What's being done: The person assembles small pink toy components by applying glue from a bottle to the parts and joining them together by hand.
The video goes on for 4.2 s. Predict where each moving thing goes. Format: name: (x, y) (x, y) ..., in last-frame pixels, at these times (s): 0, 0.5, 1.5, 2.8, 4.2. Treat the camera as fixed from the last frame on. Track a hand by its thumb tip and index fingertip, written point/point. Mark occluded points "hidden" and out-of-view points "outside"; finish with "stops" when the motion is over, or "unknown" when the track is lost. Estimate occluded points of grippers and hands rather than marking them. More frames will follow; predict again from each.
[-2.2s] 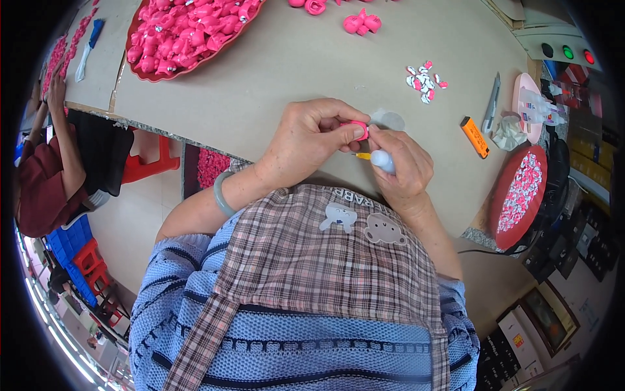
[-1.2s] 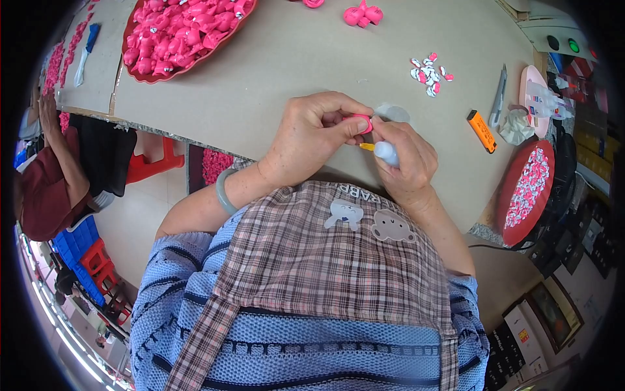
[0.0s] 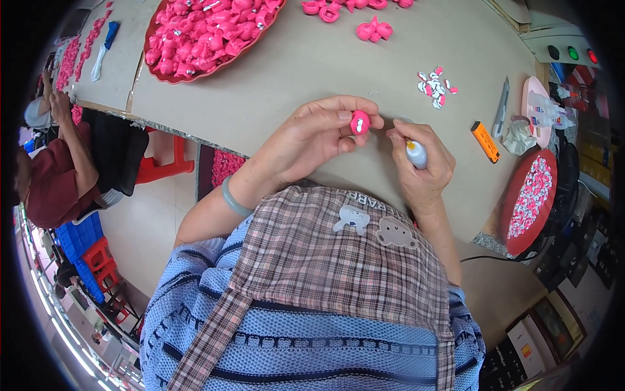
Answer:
glue bottle with yellow nozzle: (416, 153) (407, 148) (400, 148) (448, 135) (448, 147)
pink toy body: (365, 31) (365, 31) (364, 29) (377, 112) (382, 120)
left hand: (349, 106)/(373, 109) (341, 96)/(370, 114) (347, 32)/(359, 15) (363, 98)/(381, 95) (368, 112)/(379, 106)
right hand: (393, 137)/(401, 122) (388, 134)/(393, 122) (387, 141)/(390, 126) (438, 139)/(451, 114) (443, 157)/(471, 124)

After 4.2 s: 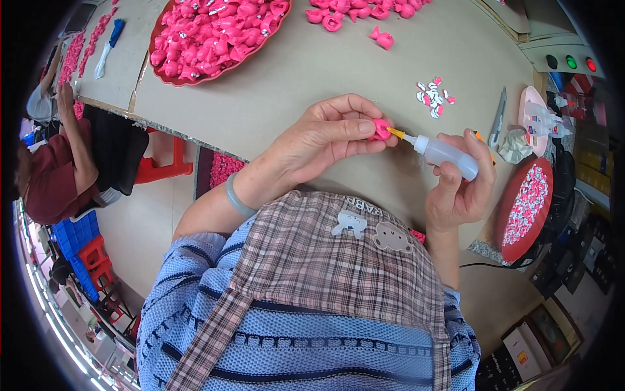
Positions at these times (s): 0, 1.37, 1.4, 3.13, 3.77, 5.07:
glue bottle with yellow nozzle: (444, 156) (437, 155) (436, 155) (429, 151) (469, 131) (430, 144)
pink toy body: (381, 129) (374, 124) (374, 124) (372, 123) (372, 120) (378, 133)
right hand: (439, 166)/(467, 134) (425, 159)/(459, 134) (425, 158)/(458, 133) (417, 150)/(448, 126) (455, 128)/(469, 118) (403, 144)/(405, 132)

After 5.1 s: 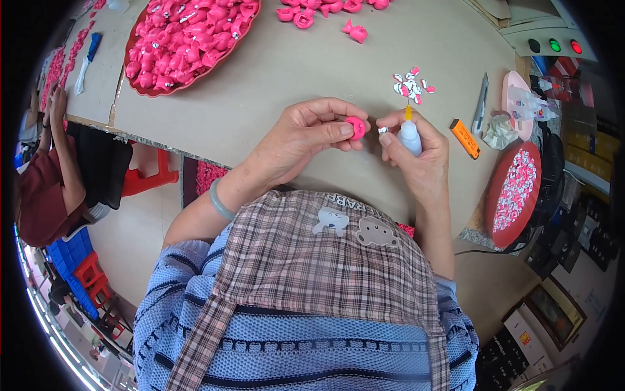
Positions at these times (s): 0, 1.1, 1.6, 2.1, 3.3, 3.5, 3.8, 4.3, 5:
glue bottle with yellow nozzle: (410, 136) (403, 148) (394, 156) (398, 158) (383, 162) stops
small white and pink toy insert: (383, 130) (372, 134) (369, 142) (366, 137) (363, 134) stops
left hand: (350, 125)/(364, 115) (358, 131)/(365, 124) (360, 137)/(366, 131) (357, 135)/(363, 129) stops
right hand: (382, 137)/(383, 125) (374, 143)/(377, 126) (367, 150)/(374, 134) (366, 150)/(373, 131) (366, 144)/(370, 132) stops

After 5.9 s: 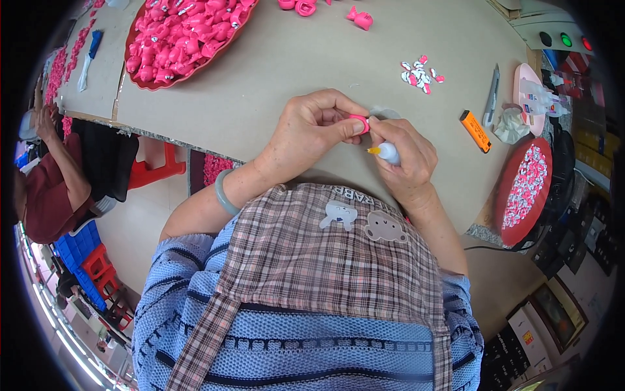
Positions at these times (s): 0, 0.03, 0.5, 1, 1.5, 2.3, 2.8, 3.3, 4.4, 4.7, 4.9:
glue bottle with yellow nozzle: (388, 152) (388, 152) (435, 128) (422, 128) (418, 130) (410, 129) (405, 128) (423, 122) (439, 131) (433, 132) (431, 131)
pink toy body: (358, 124) (358, 124) (353, 124) (343, 120) (344, 124) hidden hidden hidden hidden hidden hidden
pink toy body: (362, 20) (362, 20) (362, 20) (362, 20) (362, 20) (362, 20) (366, 40) (369, 66) (355, 107) stops
small white and pink toy insert: (367, 121) (367, 121) (353, 124) hidden hidden hidden hidden hidden hidden hidden hidden
left hand: (363, 123)/(365, 117) (362, 123)/(365, 117) (342, 114)/(366, 111) (335, 97)/(359, 112) (344, 103)/(358, 116) (194, 12)/outside (357, 29)/(369, 17) (364, 65)/(373, 53) (341, 102)/(360, 90) stops
right hand: (372, 133)/(376, 121) (372, 133)/(376, 121) (407, 111)/(406, 105) (395, 112)/(395, 107) (394, 115)/(393, 109) (387, 115)/(388, 109) (382, 117)/(385, 109) (399, 117)/(410, 91) (452, 142)/(463, 97) (437, 139)/(458, 100) (433, 136)/(454, 101)

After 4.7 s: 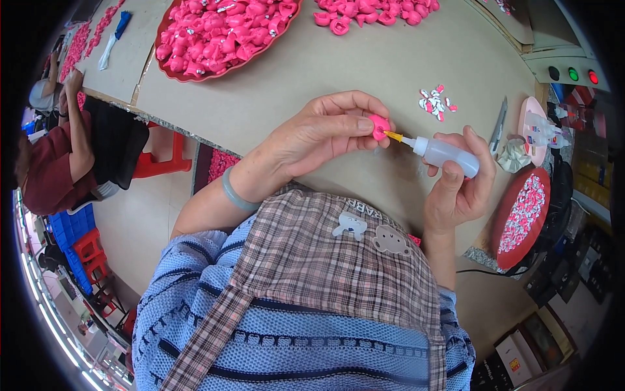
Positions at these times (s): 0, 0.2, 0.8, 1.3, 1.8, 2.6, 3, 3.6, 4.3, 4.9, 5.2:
glue bottle with yellow nozzle: (445, 155) (444, 154) (441, 155) (441, 155) (434, 154) (436, 149) (467, 127) (438, 112) (420, 116) (429, 122) (426, 127)
pink toy body: (379, 127) (380, 125) (377, 124) (377, 124) (373, 120) (373, 120) (368, 114) (369, 117) (359, 115) (355, 117) (365, 128)
small white and pink toy insert: hidden hidden hidden hidden hidden hidden hidden hidden (403, 107) (403, 117) (396, 126)
left hand: (367, 122)/(384, 113) (368, 121)/(384, 113) (368, 120)/(377, 113) (366, 119)/(375, 113) (364, 118)/(376, 106) (364, 120)/(376, 107) (359, 109)/(374, 102) (358, 111)/(374, 106) (347, 113)/(366, 102) (348, 111)/(364, 105) (362, 123)/(374, 117)
right hand: (448, 162)/(469, 129) (446, 159)/(466, 129) (432, 164)/(462, 135) (433, 161)/(463, 135) (423, 158)/(458, 135) (430, 151)/(457, 127) (451, 127)/(468, 117) (432, 110)/(433, 97) (414, 114)/(415, 102) (407, 118)/(408, 113) (401, 125)/(397, 116)

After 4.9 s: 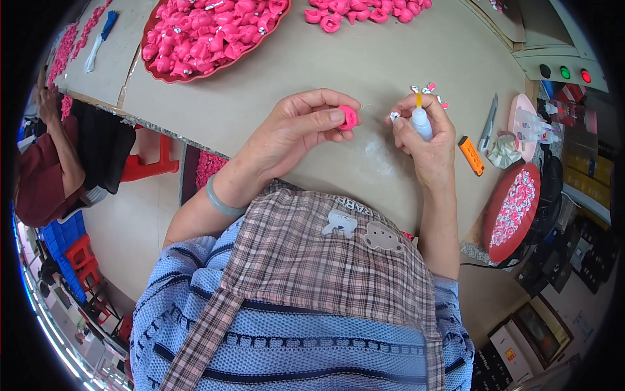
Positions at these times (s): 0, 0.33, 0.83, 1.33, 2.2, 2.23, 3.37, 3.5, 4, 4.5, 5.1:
glue bottle with yellow nozzle: (421, 121) (418, 126) (418, 137) (407, 151) (399, 161) (398, 160) (382, 163) (383, 162) (392, 152) (400, 143) (382, 113)
pink toy body: (347, 117) (357, 128) (361, 131) (361, 133) (361, 136) (361, 135) (353, 135) (354, 135) (348, 131) (342, 128) (293, 108)
small white and pink toy insert: (394, 116) (388, 125) (381, 133) (373, 135) (370, 137) (370, 137) (362, 134) (363, 133) (358, 130) (352, 128) (302, 104)
left hand: (340, 111)/(356, 105) (354, 123)/(366, 117) (360, 128)/(369, 122) (362, 130)/(369, 123) (362, 132)/(367, 128) (362, 132)/(367, 127) (357, 135)/(357, 127) (358, 134)/(357, 127) unknown
right hand: (399, 117)/(399, 112) (393, 125)/(389, 115) (386, 138)/(382, 124) (375, 143)/(378, 129) (368, 145)/(374, 130) (368, 145)/(374, 130) (365, 141)/(371, 134) (365, 140)/(371, 134) unknown

